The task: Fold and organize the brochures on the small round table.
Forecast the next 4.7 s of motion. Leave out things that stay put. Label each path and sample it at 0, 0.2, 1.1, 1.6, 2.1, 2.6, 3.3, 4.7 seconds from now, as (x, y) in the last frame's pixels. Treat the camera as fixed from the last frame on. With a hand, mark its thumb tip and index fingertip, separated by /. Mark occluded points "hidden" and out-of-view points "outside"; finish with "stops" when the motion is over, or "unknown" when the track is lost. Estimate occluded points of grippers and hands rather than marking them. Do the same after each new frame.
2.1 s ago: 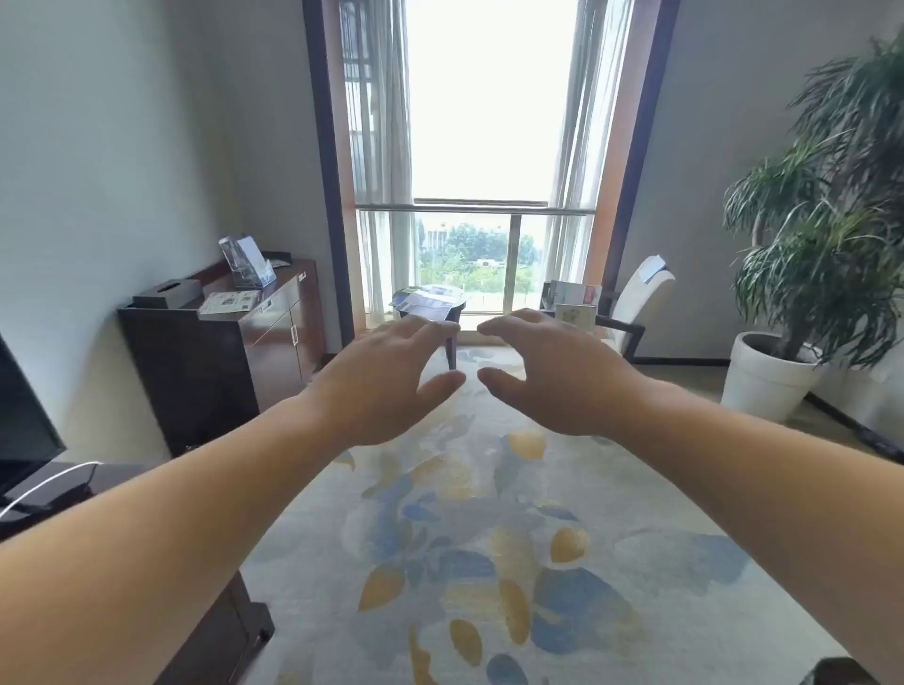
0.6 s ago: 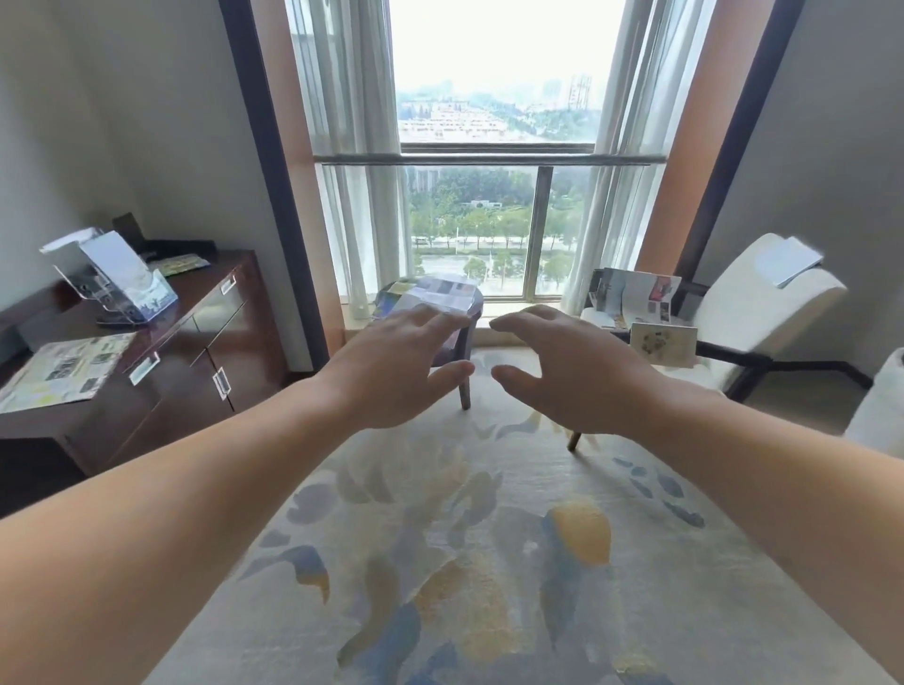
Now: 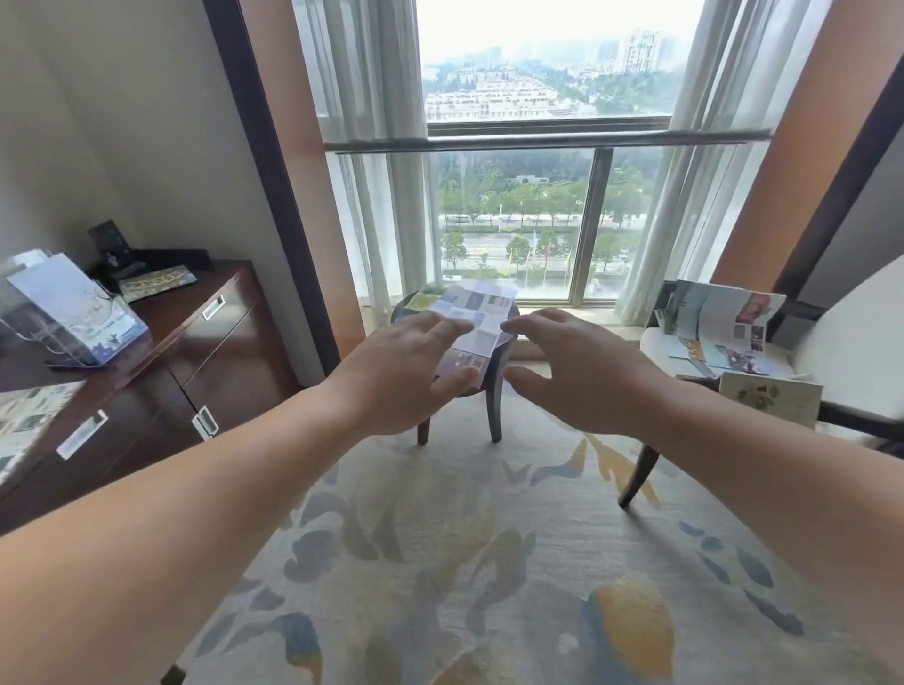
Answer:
blue brochure with wine jar cover: (473, 323) (473, 323) (473, 323) (473, 323) (473, 323) (473, 323) (473, 323) (476, 278)
left hand: (477, 364)/(473, 316) (468, 316)/(466, 284) (476, 234)/(472, 223) (466, 240)/(462, 234) (456, 247)/(454, 244) (469, 248)/(467, 245) (483, 281)/(481, 278) (482, 255)/(476, 263)
right hand: (502, 362)/(498, 314) (486, 316)/(486, 280) (491, 230)/(488, 213) (478, 235)/(476, 225) (465, 243)/(464, 236) (477, 246)/(474, 242) (487, 279)/(487, 275) (490, 258)/(493, 258)

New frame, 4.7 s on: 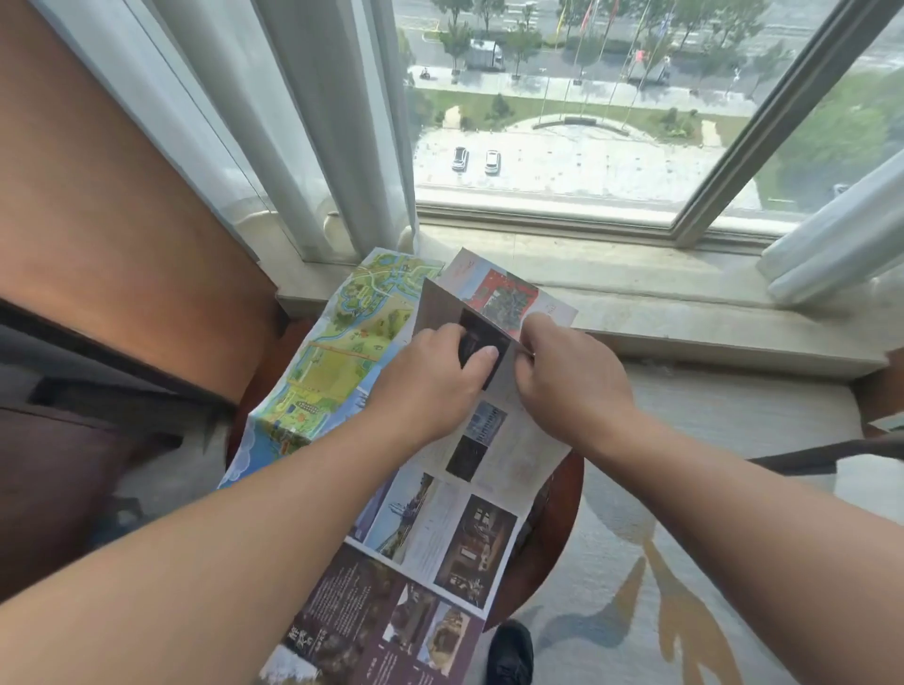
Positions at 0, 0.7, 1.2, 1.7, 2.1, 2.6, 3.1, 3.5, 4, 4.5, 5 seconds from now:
blue brochure with wine jar cover: (452, 473) (465, 428) (454, 424) (469, 424) (507, 443) (522, 517) (525, 513) (523, 505) stops
brochure with red monument cover: (497, 294) (497, 294) (497, 294) (497, 294) (497, 294) (497, 294) (497, 294) (497, 294) (497, 294) (382, 452) (371, 428)
left hand: (492, 342)/(469, 341) (414, 363)/(426, 344) (391, 365)/(386, 324) (411, 363)/(402, 315) (459, 404)/(477, 367) (500, 477)/(481, 432) (531, 494)/(539, 436) (402, 461)/(405, 414) (417, 504)/(426, 440) (403, 485)/(413, 463) (353, 424)/(368, 392)
right hand: (523, 342)/(533, 353) (491, 356)/(468, 354) (493, 355)/(485, 327) (533, 379)/(507, 348) (560, 407)/(560, 373) (566, 499)/(566, 492) (533, 516)/(546, 431) (489, 511)/(489, 430) (435, 532)/(449, 443) (436, 506)/(437, 456) (419, 460)/(413, 467)

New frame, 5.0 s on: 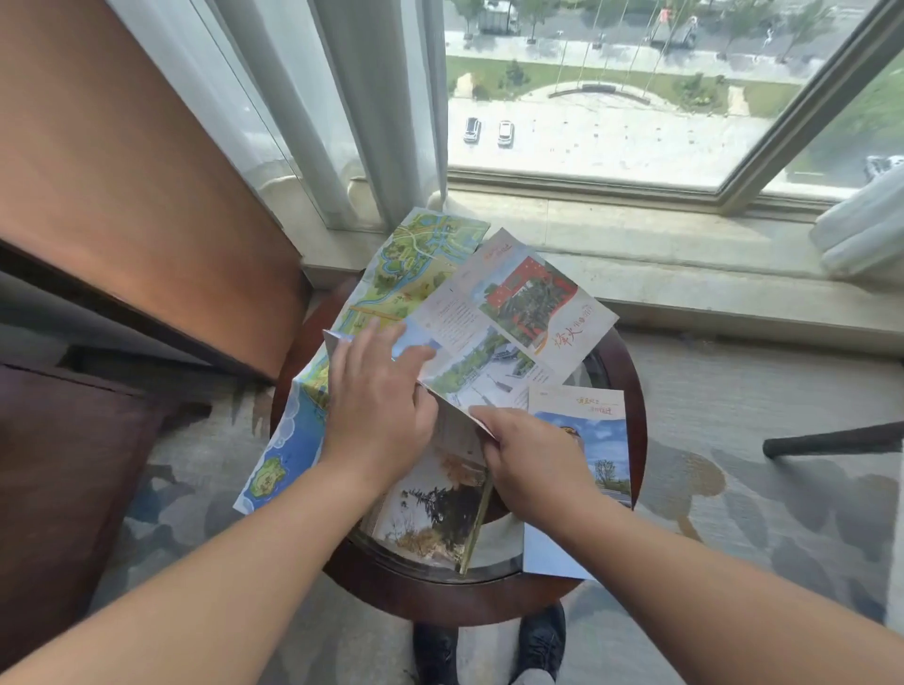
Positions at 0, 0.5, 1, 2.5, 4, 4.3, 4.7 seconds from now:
brochure with red monument cover: (449, 388) (432, 352) (419, 299) (414, 224) (548, 152) (551, 149) (676, 258)
left hand: (413, 388)/(427, 353) (347, 349)/(354, 278) (312, 295)/(325, 202) (165, 204)/(173, 60) outside (420, 23)/(437, 17) (561, 112)/(555, 35)
right hand: (483, 427)/(475, 435) (401, 493)/(412, 392) (521, 390)/(515, 379) (616, 283)/(580, 296) (707, 74)/(629, 47) (704, 73)/(625, 16) (775, 133)/(747, 128)

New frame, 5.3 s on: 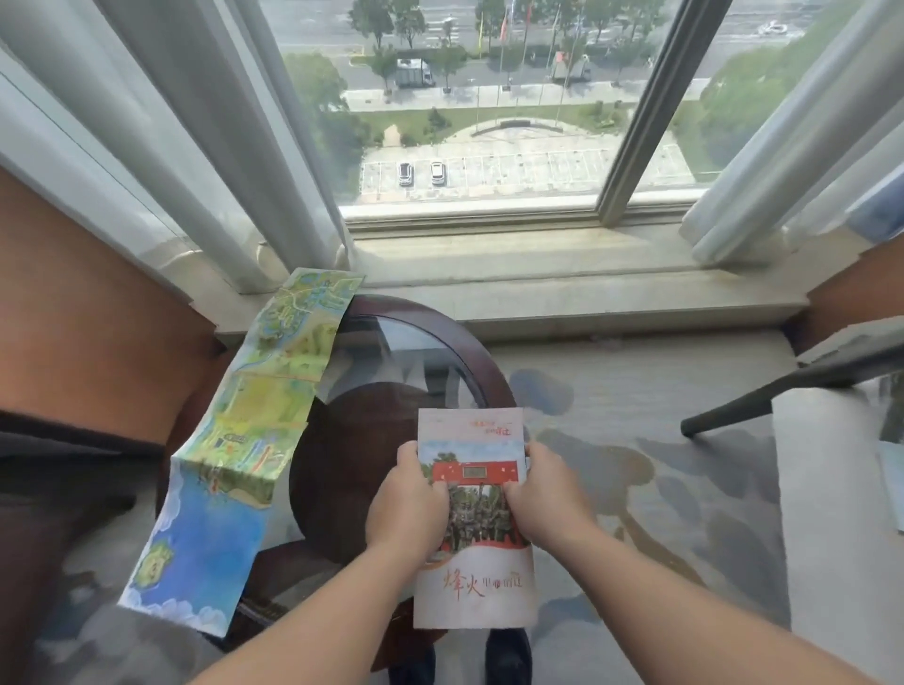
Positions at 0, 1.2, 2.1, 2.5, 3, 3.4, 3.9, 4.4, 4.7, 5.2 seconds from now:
brochure with red monument cover: (473, 516) (426, 492) (422, 495) stops
left hand: (433, 470)/(423, 443) (427, 443)/(401, 393) (455, 445)/(430, 395) (456, 466)/(420, 421) (450, 550)/(409, 485) (441, 462)/(393, 409) (410, 535)/(376, 484) (288, 489)/(275, 445) (197, 500)/(214, 435) (206, 469)/(213, 458)
right hand: (508, 473)/(506, 462) (444, 467)/(451, 388) (448, 454)/(426, 398) (452, 495)/(437, 400) (451, 499)/(443, 402) (451, 498)/(443, 402) (450, 500)/(443, 403) (357, 465)/(356, 396) (274, 501)/(280, 458) (279, 469)/(278, 467)

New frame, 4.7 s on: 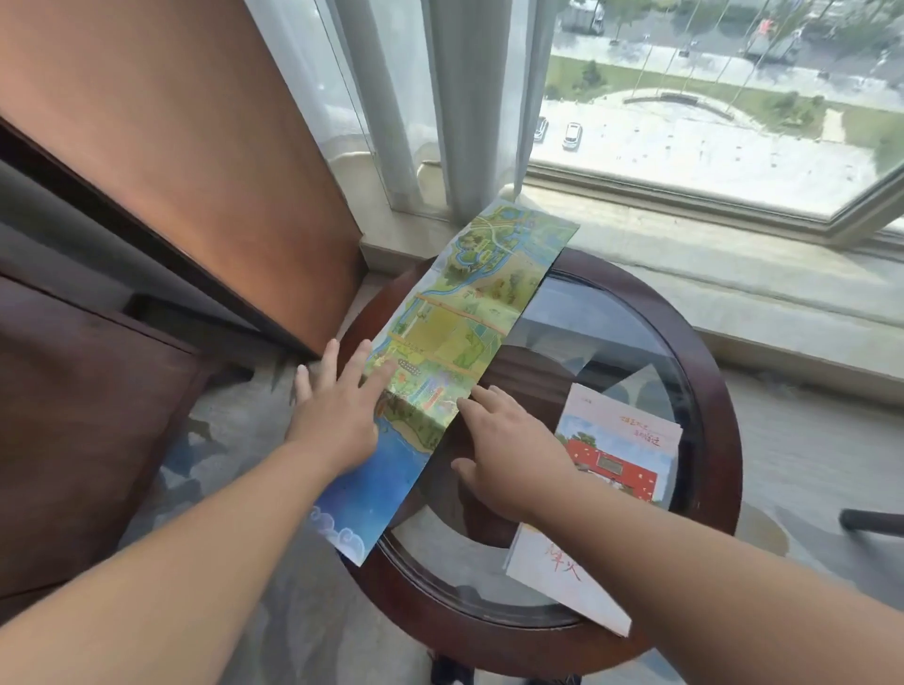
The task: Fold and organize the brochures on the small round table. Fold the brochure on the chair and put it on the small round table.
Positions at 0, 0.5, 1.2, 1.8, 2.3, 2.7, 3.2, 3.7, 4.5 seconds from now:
green and blue illustrated map: (431, 360) (435, 361) (438, 419) (456, 398) (468, 377) (474, 364) stops
left hand: (358, 416)/(387, 355) (399, 396)/(408, 387) (450, 433)/(426, 370) (485, 415)/(485, 363) (461, 374)/(436, 315) (526, 385)/(490, 322) (517, 385)/(485, 334) (897, 522)/(852, 463) unknown
right hand: (451, 454)/(460, 407) (467, 422)/(465, 420) (491, 464)/(490, 388) (498, 424)/(493, 363) (496, 420)/(519, 323) (511, 427)/(520, 326) (508, 404)/(527, 328) outside unknown

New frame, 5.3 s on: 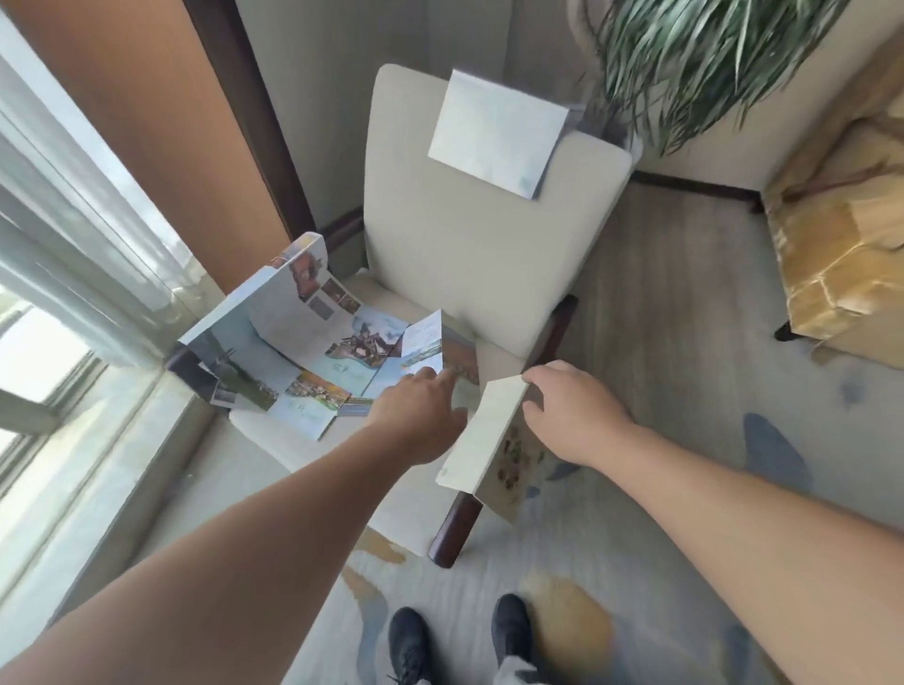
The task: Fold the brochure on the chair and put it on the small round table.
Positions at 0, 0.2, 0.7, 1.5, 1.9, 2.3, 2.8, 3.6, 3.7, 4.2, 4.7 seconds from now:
cream brochure with food illustration: (494, 445) (494, 445) (522, 438) (379, 402) outside outside outside outside outside outside outside
left hand: (464, 401)/(452, 373) (497, 418)/(482, 389) (519, 430)/(505, 407) (343, 421)/(341, 392) outside unknown
right hand: (529, 395)/(525, 377) (538, 401)/(533, 389) (550, 417)/(544, 408) (394, 383)/(404, 349) outside outside outside outside outside outside outside

